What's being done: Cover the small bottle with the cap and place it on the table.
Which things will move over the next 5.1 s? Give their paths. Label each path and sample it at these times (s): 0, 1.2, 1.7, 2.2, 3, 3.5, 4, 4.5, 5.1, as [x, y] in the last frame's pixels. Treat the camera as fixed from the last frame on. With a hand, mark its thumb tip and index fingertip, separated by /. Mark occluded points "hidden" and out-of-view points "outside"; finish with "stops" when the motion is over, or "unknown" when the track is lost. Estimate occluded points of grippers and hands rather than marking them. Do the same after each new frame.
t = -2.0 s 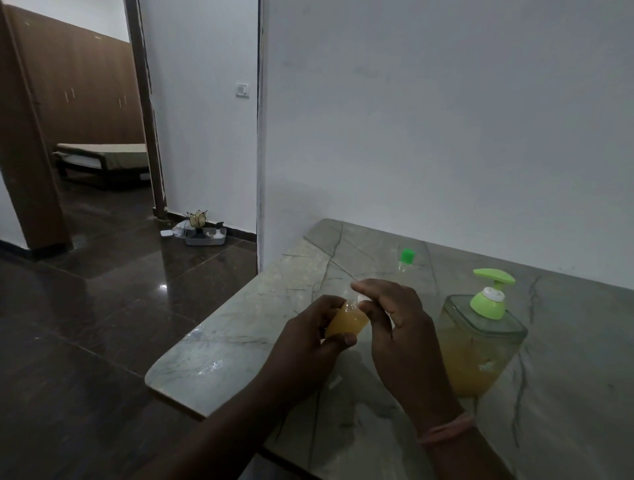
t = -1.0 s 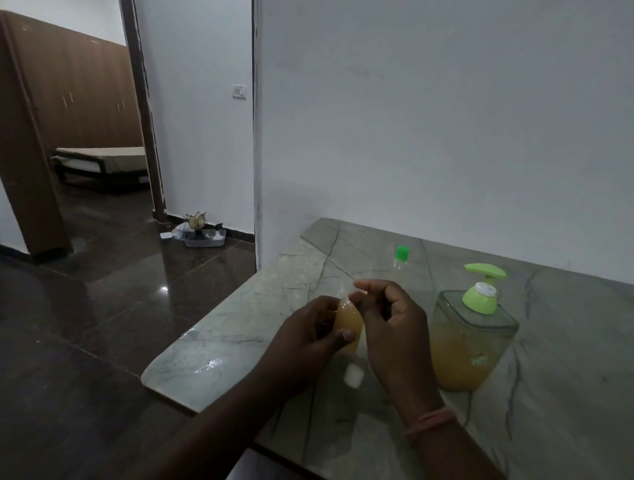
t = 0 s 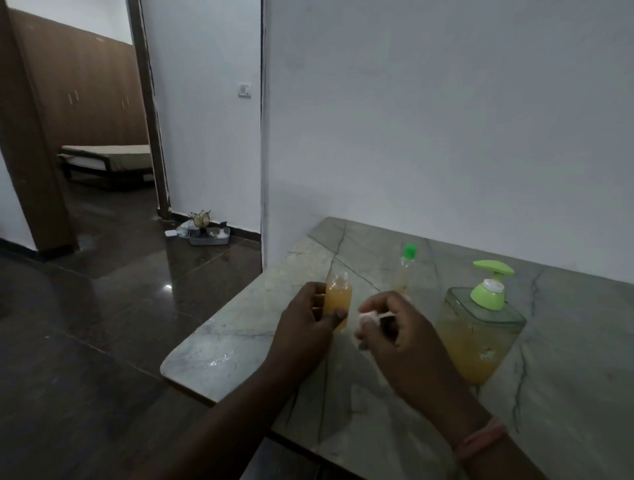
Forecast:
small bottle of orange liquid: [338, 300] [345, 303] [342, 303] [350, 302] [440, 265] [421, 273] [437, 272] stops
white bottle cap: [369, 320] [356, 276] [350, 274] [362, 278] [448, 241] [428, 249] stops
small clear rounded bottle: [404, 275] [404, 275] [404, 275] [404, 275] [404, 275] [383, 274] [381, 273] [369, 306] [360, 308]
green bottle cap: [409, 252] [409, 252] [409, 252] [409, 252] [409, 252] [388, 252] [387, 244] [377, 288] [376, 287]
left hand: [343, 307]/[334, 288] [350, 307]/[341, 283] [343, 306]/[340, 284] [347, 305]/[350, 278] [422, 273]/[391, 246] [390, 271]/[391, 273] [408, 274]/[392, 253] [394, 311]/[383, 288] [384, 321]/[373, 305]
right hand: [363, 316]/[361, 312] [349, 257]/[370, 261] [355, 279]/[349, 274] [362, 280]/[374, 284] [447, 250]/[458, 254] [419, 248]/[434, 255] [386, 242]/[382, 246] [374, 265]/[372, 275] [355, 269]/[379, 286]

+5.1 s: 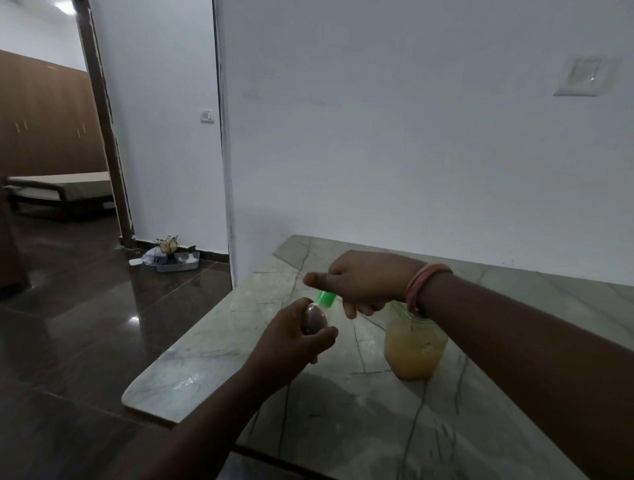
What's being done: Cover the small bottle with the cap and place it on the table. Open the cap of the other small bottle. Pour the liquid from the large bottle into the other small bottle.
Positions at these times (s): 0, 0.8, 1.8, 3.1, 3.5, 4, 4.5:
small clear rounded bottle: [315, 319] [297, 313] [368, 305] [378, 291] [378, 297] stops
green bottle cap: [326, 298] [336, 320] hidden hidden hidden hidden hidden
left hand: [337, 328]/[327, 314] [314, 320]/[308, 313] [378, 317]/[374, 302] [389, 301]/[384, 285] [385, 297]/[390, 287] [382, 297]/[384, 285] [376, 298]/[384, 293]
right hand: [305, 284]/[331, 297] [327, 321]/[331, 313] [410, 240]/[393, 270] [394, 241]/[392, 264] [387, 251]/[386, 279] [393, 259]/[389, 277] [391, 259]/[389, 276]

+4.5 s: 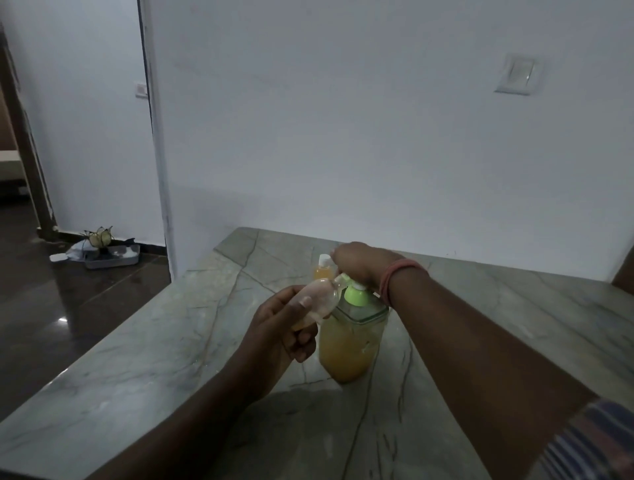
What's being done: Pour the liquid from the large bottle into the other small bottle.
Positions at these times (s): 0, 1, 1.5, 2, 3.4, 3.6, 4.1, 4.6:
left hand: [314, 303]/[325, 295] [312, 297]/[322, 279] [313, 297]/[320, 278] [313, 298]/[319, 280] [314, 298]/[321, 279] [313, 298]/[322, 277] [313, 298]/[321, 279] [298, 295]/[323, 288]
right hand: [335, 256]/[334, 274] [349, 258]/[349, 271] [349, 256]/[352, 269] [354, 258]/[351, 269] [355, 269]/[354, 274] [350, 259]/[351, 265] [356, 265]/[351, 268] [347, 253]/[347, 269]

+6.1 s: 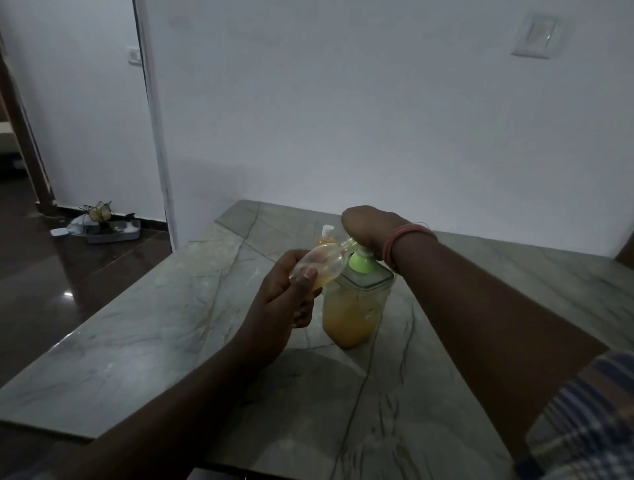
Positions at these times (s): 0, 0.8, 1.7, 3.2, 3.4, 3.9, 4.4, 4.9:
right hand: [355, 229]/[356, 234] [360, 233]/[362, 244] [359, 222]/[360, 228] [351, 220]/[358, 227] [349, 219]/[357, 229] [342, 216]/[356, 231] [343, 218]/[356, 234] [346, 214]/[358, 226]

